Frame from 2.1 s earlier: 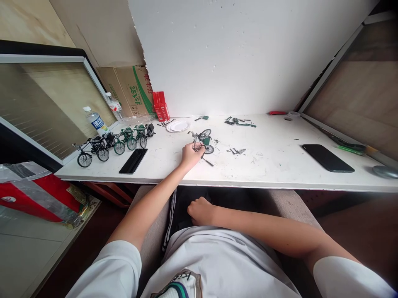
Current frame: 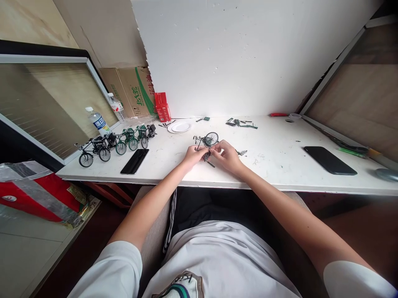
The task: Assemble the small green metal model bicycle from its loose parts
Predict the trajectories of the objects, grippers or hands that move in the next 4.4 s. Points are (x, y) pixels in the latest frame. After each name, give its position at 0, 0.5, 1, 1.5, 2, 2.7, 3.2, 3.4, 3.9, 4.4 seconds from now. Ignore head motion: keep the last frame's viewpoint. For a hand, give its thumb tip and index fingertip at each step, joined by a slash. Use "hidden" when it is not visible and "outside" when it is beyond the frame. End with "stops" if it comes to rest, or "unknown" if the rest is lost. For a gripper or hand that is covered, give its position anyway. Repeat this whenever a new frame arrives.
small black screwdriver: (211, 164) (211, 164) (211, 164) (211, 164) (207, 163) (219, 146) stops
right hand: (210, 150)/(211, 151) (212, 150)/(210, 151) (212, 151)/(210, 151) (214, 147)/(215, 148) (210, 162)/(211, 164) (219, 146)/(217, 147) (218, 146)/(216, 148) (217, 147)/(216, 148) (217, 148)/(216, 149) (215, 147)/(218, 151)

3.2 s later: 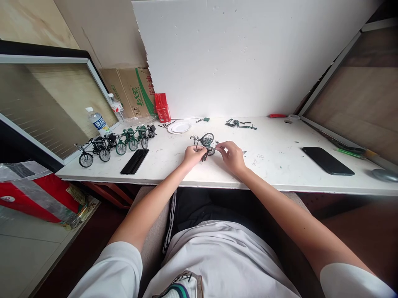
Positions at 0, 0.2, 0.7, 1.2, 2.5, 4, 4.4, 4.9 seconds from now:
right hand: (217, 147)/(216, 149) (217, 147)/(215, 149) (216, 148)/(215, 150) (215, 148)/(218, 152) (213, 150)/(219, 156) stops

